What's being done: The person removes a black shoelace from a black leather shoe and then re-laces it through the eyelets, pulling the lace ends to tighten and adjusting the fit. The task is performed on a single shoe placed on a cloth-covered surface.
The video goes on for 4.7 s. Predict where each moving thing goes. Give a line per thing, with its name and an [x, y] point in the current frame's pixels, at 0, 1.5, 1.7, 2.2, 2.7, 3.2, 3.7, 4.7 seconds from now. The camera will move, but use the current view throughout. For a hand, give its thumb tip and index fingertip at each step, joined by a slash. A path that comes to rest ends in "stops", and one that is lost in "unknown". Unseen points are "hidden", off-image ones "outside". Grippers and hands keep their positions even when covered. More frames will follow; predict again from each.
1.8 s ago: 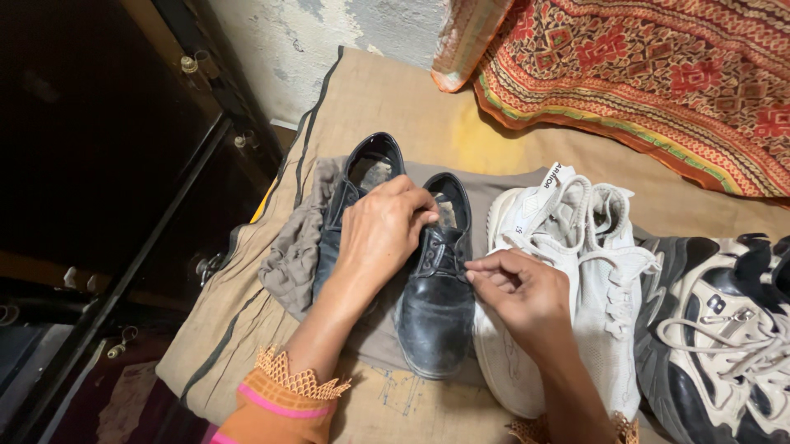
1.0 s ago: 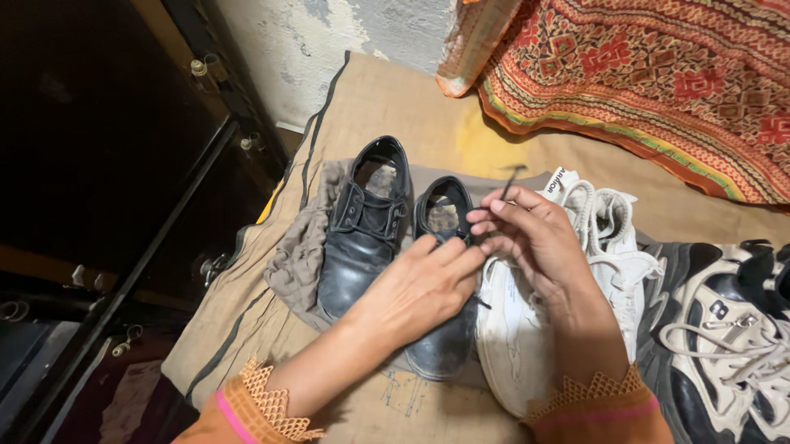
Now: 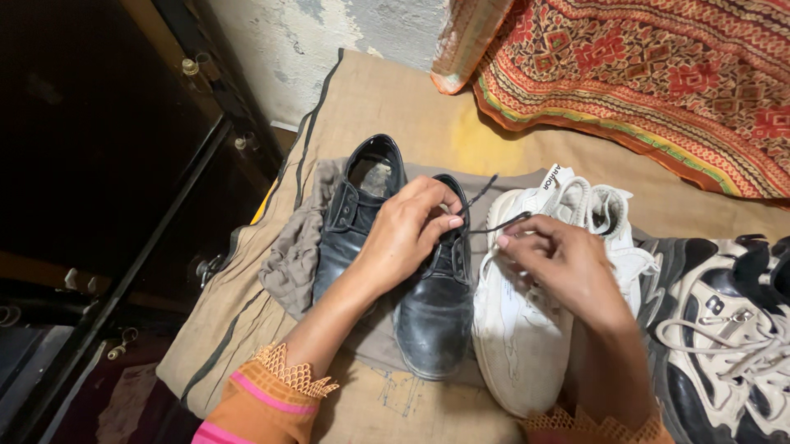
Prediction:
black shoelace: [470, 229] [443, 234] [444, 239] [452, 241] [450, 245] [450, 243] [475, 250] [450, 256]
left hand: [457, 220]/[454, 209] [431, 221]/[427, 162] [437, 240]/[439, 149] [443, 242]/[449, 177] [431, 249]/[429, 180] [424, 250]/[421, 181] [462, 272]/[474, 228] [434, 269]/[442, 245]
right hand: [509, 244]/[510, 241] [454, 241]/[454, 222] [457, 240]/[457, 227] [464, 242]/[457, 239] [476, 249]/[475, 241] [484, 245]/[485, 238] [486, 259]/[475, 245] [441, 255]/[437, 239]

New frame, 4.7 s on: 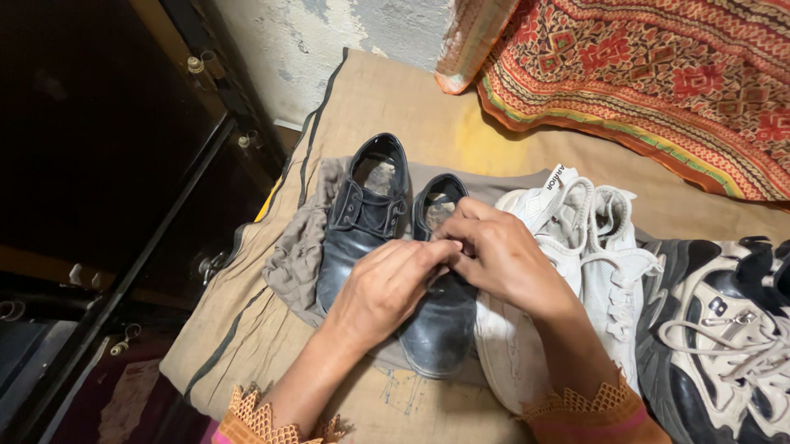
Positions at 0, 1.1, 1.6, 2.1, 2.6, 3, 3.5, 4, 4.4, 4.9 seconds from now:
black shoelace: [454, 255] [446, 245] [450, 241] [458, 241] [459, 232] [459, 240] stops
left hand: [438, 268]/[448, 244] [444, 202]/[438, 148] [450, 251]/[447, 233] [456, 250]/[447, 237] [455, 250]/[451, 234] [457, 247]/[453, 234] [459, 257]/[451, 249] [459, 258]/[451, 251] [456, 262]/[445, 252] [442, 253]/[430, 239]
right hand: [446, 254]/[442, 239] [472, 238]/[471, 229] [469, 243]/[465, 231] [466, 246]/[469, 234] [467, 242]/[469, 220] [470, 251]/[474, 240] [475, 247]/[461, 246] [475, 249]/[465, 243] [470, 253]/[463, 246] [479, 246]/[479, 239]

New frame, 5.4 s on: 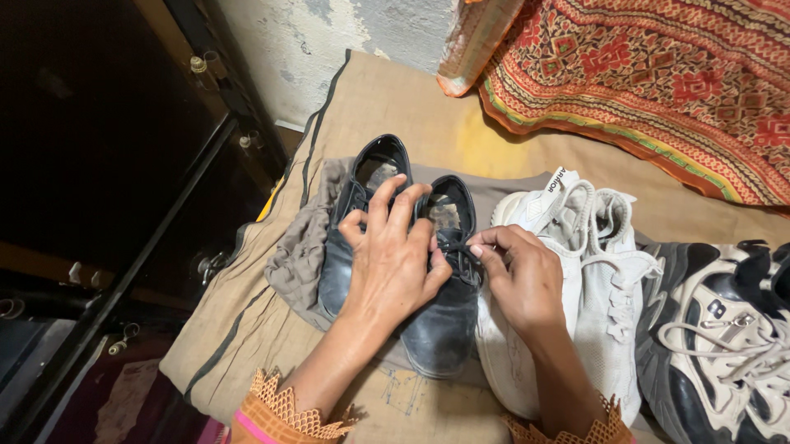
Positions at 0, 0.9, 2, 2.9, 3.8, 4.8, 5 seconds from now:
black leather shoe: [444, 282] [445, 280] [443, 236] stops
black leather shoe: [362, 231] [362, 231] [367, 227] [369, 264] [376, 263] stops
black shoelace: [457, 249] [451, 205] stops
black shoelace: [372, 209] [372, 209] [372, 209] [372, 209] [405, 238] stops
left hand: [437, 252]/[425, 239] [448, 261]/[429, 219] [353, 192]/[357, 166] [366, 247]/[367, 217] [411, 237]/[401, 227] [408, 233]/[399, 229] [409, 236]/[398, 235]
right hand: [477, 247]/[477, 241] [455, 268]/[467, 227] [409, 236]/[423, 178] [402, 269]/[420, 211] [403, 274]/[418, 230] [425, 233]/[424, 223] [420, 238]/[421, 226]

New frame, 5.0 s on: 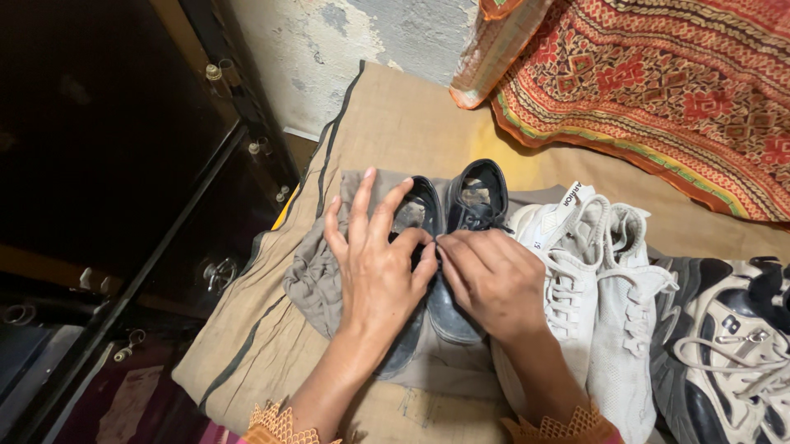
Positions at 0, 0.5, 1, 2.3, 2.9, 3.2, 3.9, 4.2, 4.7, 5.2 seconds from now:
black shoelace: [436, 248] [439, 248] [439, 250] [440, 239] [437, 248] [437, 250] [420, 248] [405, 258] stops
left hand: [432, 249]/[421, 247] [432, 250]/[424, 243] [431, 249]/[424, 249] [437, 248]/[431, 239] [432, 247]/[421, 253] [423, 238]/[416, 235] [405, 235]/[397, 217] [352, 211]/[344, 188] [301, 211]/[291, 197] [263, 186]/[252, 174]
right hand: [443, 251]/[446, 240] [449, 246]/[451, 233] [445, 245]/[452, 236] [453, 240]/[456, 227] [447, 248]/[450, 237] [464, 240]/[467, 216] [466, 238]/[469, 227] [506, 224]/[501, 207] [529, 233]/[527, 217] [549, 219]/[551, 205]

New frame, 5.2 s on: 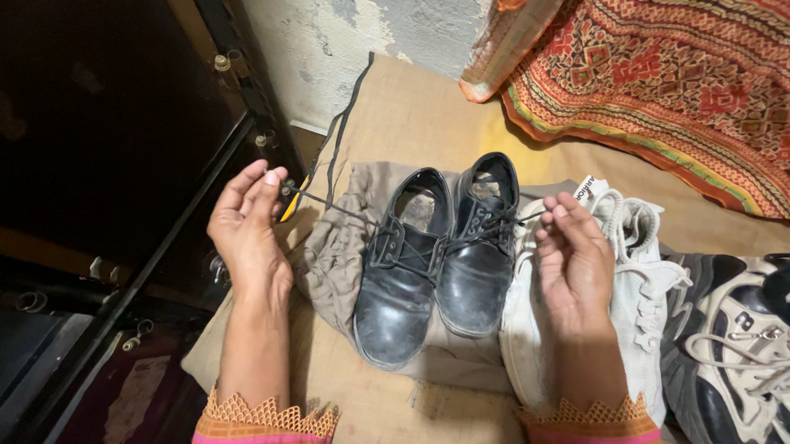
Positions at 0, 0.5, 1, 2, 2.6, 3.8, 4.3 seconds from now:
left hand: [275, 175]/[263, 164] [283, 169]/[283, 158] [373, 215]/[372, 200] [395, 243]/[383, 207] [392, 242]/[384, 212] [391, 242]/[384, 217] [390, 243]/[380, 221]
right hand: [561, 213]/[563, 199] [567, 214]/[568, 202] [479, 238]/[476, 228] [447, 250]/[448, 232] [447, 258]/[445, 244] [406, 246]/[413, 234] [440, 235]/[444, 222]

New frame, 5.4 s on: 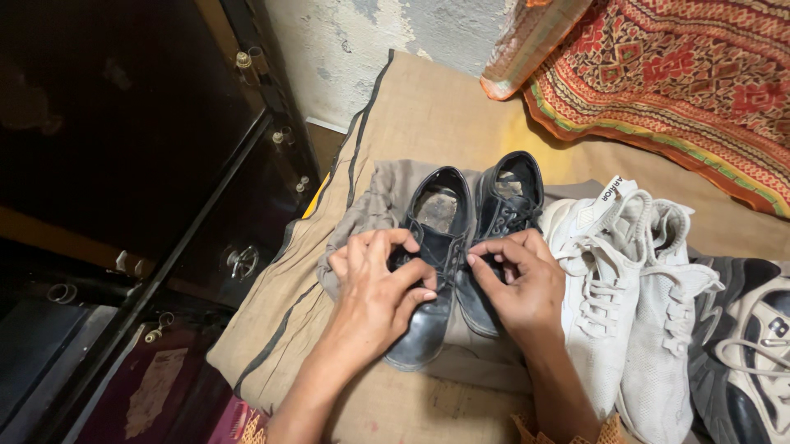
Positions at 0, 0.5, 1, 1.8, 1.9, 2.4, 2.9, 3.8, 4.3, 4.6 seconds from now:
black shoelace: [443, 263] [443, 263] [438, 263] [421, 264] [420, 263] [444, 265] [442, 262] [438, 255] stops
left hand: [435, 295]/[428, 285] [427, 267]/[423, 259] [422, 278]/[425, 257] [412, 278]/[410, 265] [402, 272]/[410, 259] [437, 273]/[433, 261] [425, 271]/[414, 263] [418, 258]/[413, 247] [398, 247]/[392, 236] [420, 253]/[411, 227]
right hand: [472, 259]/[476, 247] [473, 261]/[478, 247] [461, 266]/[467, 250] [430, 270]/[437, 261] [428, 271]/[435, 260] [463, 253]/[470, 237] [465, 255]/[479, 246] [488, 251]/[496, 243] [484, 251]/[492, 245] [481, 253]/[485, 244]

